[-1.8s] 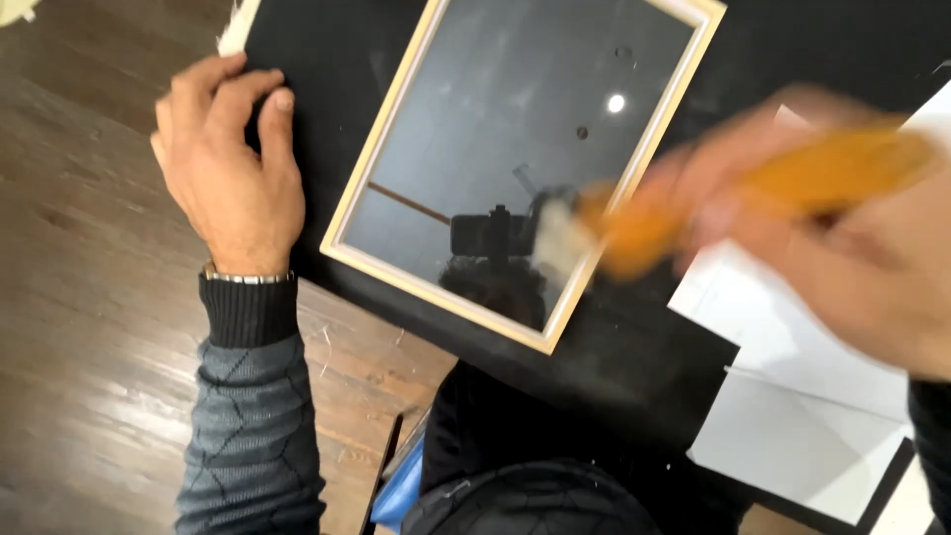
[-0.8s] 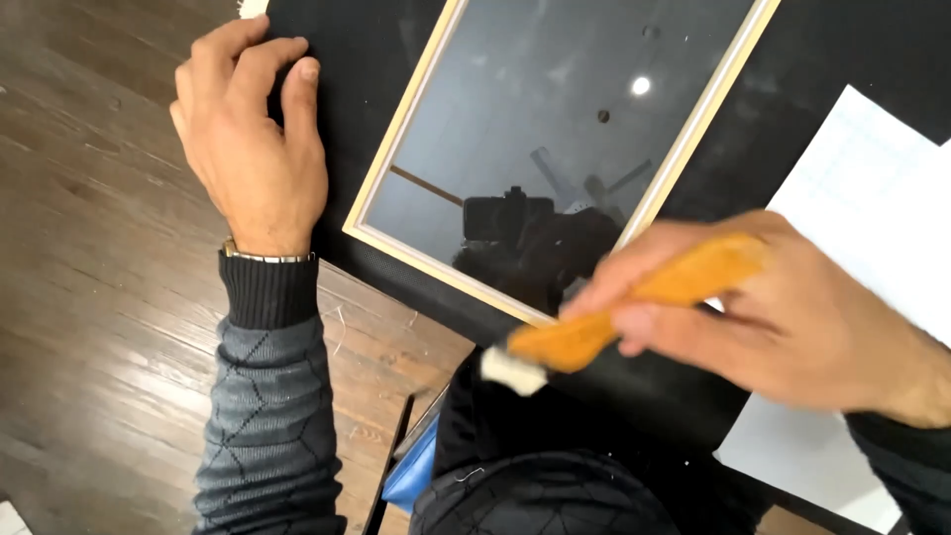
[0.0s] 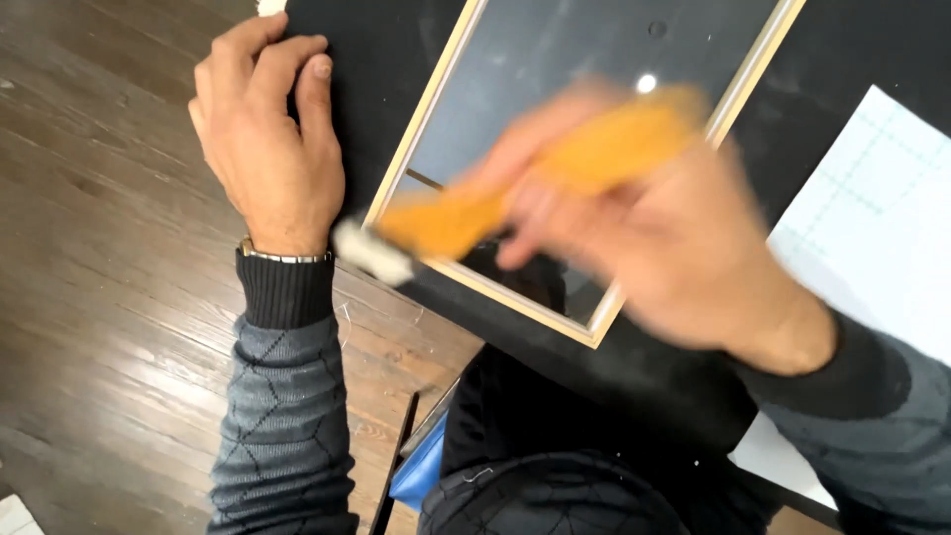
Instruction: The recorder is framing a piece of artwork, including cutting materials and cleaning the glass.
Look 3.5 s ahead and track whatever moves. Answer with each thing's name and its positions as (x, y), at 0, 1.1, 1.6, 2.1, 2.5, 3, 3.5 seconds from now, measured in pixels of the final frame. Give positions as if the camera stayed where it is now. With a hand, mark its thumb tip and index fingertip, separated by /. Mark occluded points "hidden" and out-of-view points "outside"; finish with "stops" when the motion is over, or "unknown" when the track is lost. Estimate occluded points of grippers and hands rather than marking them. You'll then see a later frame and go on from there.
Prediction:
flat brush with orange handle: (513, 190) (626, 237) (696, 328) (712, 141) (517, 214) (471, 257) (717, 253)
right hand: (511, 213)/(479, 195) (651, 181)/(627, 167) (749, 242)/(723, 231) (655, 244)/(637, 232) (505, 186)/(500, 169) (471, 207)/(461, 197) (734, 190)/(725, 177)

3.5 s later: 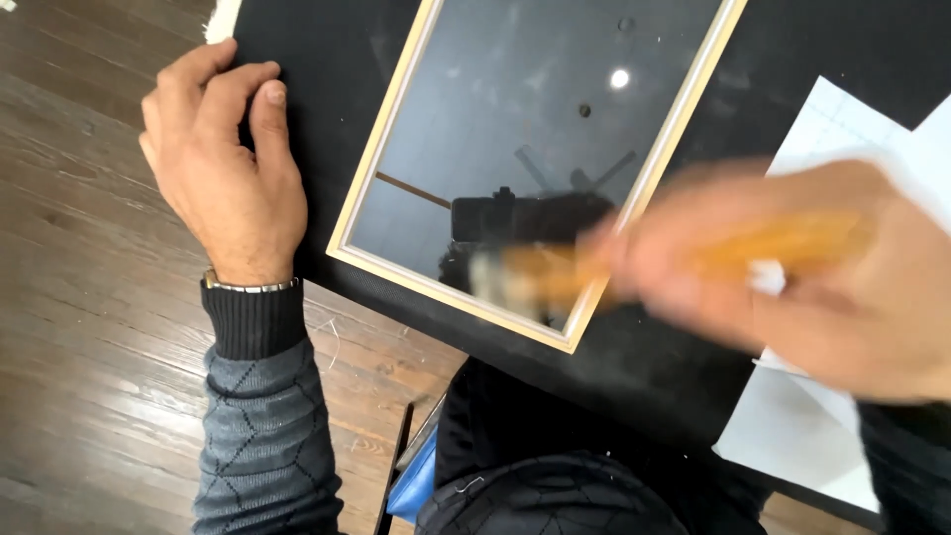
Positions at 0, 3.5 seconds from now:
left hand: (267, 91)/(270, 75) (286, 90)/(289, 72)

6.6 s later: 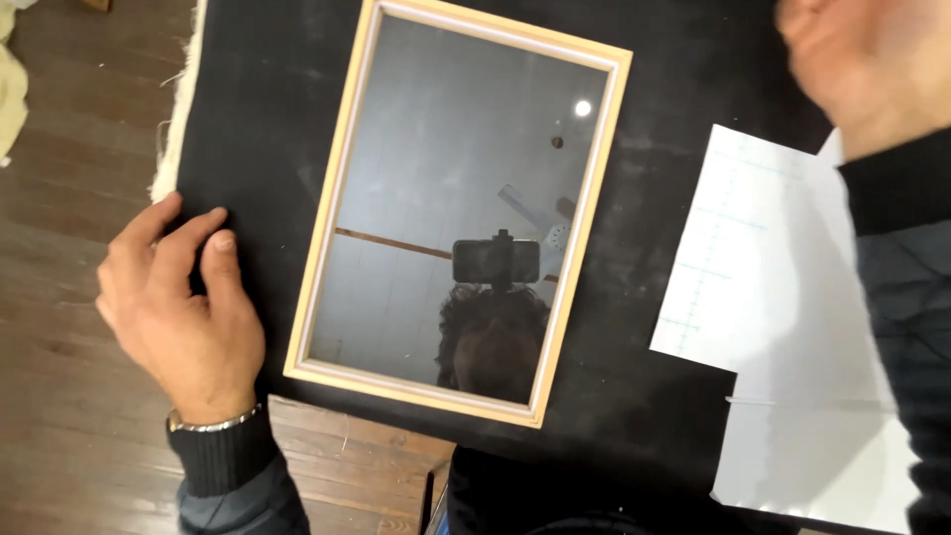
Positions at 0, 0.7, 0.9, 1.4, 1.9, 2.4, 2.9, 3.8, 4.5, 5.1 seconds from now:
wooden picture frame with glass: (458, 208) (458, 208) (432, 183) (425, 169) stops
thin white spacer strip: (854, 403) (854, 403) (854, 403) (854, 403) (883, 387) outside hidden hidden hidden hidden
white sheet with green grid backing: (773, 260) (773, 260) (773, 260) (773, 260) (773, 260) (773, 260) (773, 260) (773, 260) (742, 285) outside
glossy white sheet with curled sliver at corner: (832, 238) (832, 238) (832, 238) (832, 238) (832, 238) (832, 238) (832, 238) (832, 238) (806, 282) (798, 285)
left hand: (222, 242)/(218, 222) (237, 310)/(262, 255) (234, 288)/(259, 236) (197, 267)/(210, 226) (563, 365)/(573, 340) (591, 351)/(598, 324) (605, 342)/(606, 311) (611, 338)/(650, 319) (605, 368)/(622, 347) (654, 403)/(671, 349)

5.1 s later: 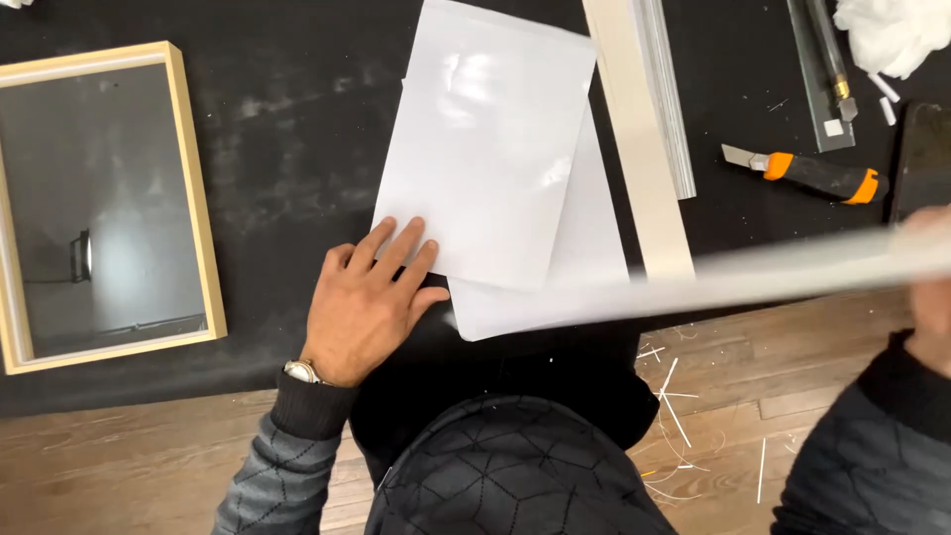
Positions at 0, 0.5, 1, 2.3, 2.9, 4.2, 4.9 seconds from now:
white sheet with green grid backing: (728, 278) (611, 135) (493, 162) (500, 195) (563, 178) (436, 191) (441, 187)
glossy white sheet with curled sliver at corner: (483, 144) (444, 132) hidden (461, 48) (503, 77) (422, 169) (432, 167)
glossy white sheet with clipped corner: (572, 245) (572, 245) (572, 245) (511, 206) (519, 235) (440, 206) (446, 201)
long cream mat board strip: (632, 104) (632, 104) (632, 104) (632, 104) hidden (623, 118) (600, 134)
left hand: (443, 295)/(430, 246) (418, 304)/(391, 256) (454, 308)/(425, 246) (494, 332)/(457, 265) (439, 222)/(431, 181) (375, 177)/(351, 145) (383, 177)/(336, 117)
right hand: (886, 288)/(838, 286) (628, 250)/(621, 235) (558, 302)/(581, 279) (559, 190)/(615, 178) (592, 206)/(613, 166) (634, 296)/(670, 247) (622, 306)/(649, 267)

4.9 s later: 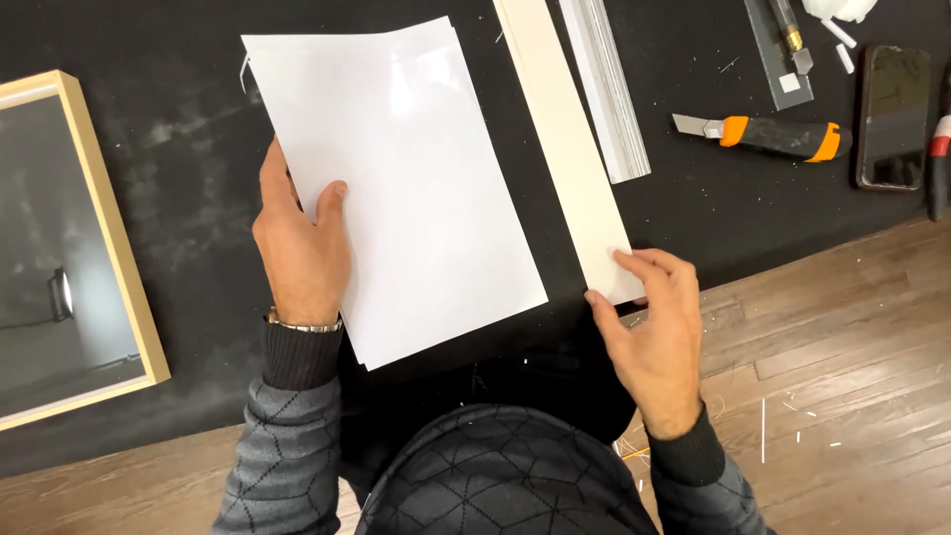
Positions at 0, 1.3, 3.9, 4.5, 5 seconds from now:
white sheet with green grid backing: (401, 190) (410, 185) (444, 222) stops
glossy white sheet with curled sliver at corner: (389, 171) (403, 171) (429, 203) stops
glossy white sheet with clipped corner: (407, 205) (415, 199) (445, 208) stops
long cream mat board strip: (562, 119) (533, 144) (575, 241) stops
lavender art print with black figure: hidden hidden hidden outside (451, 86)
left hand: (335, 187)/(277, 131) (339, 177)/(271, 128) (371, 335)/(350, 323) (371, 305)/(350, 275) (439, 342)/(426, 302)

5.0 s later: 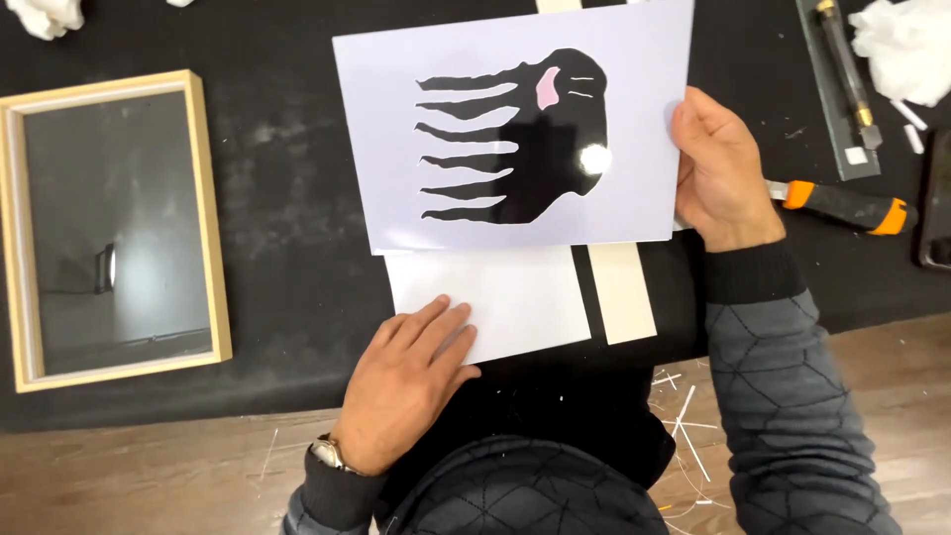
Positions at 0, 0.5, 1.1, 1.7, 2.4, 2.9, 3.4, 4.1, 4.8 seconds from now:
white sheet with green grid backing: (483, 290) (473, 285) (483, 179) (448, 189) (522, 213) (493, 222) (469, 225) stops
lavender art print with black figure: (514, 131) (510, 142) (534, 119) (561, 94) (517, 312) (490, 288) (491, 288) (499, 240) (501, 234)
left hand: (473, 371)/(467, 331) (448, 360)/(456, 339) (312, 209)/(287, 203) (316, 214)/(314, 209) (336, 253)/(329, 231) (336, 293)/(377, 275) (342, 262)/(346, 239) (345, 225)/(355, 187) (332, 228)/(342, 200)
right hand: (683, 104)/(644, 98) (664, 98)/(629, 97) (681, 119)/(653, 102) (648, 130)/(618, 117) (660, 184)/(677, 165) (661, 228)/(647, 203) (634, 255)/(638, 214) (631, 261)/(633, 217) (637, 261)/(632, 221)

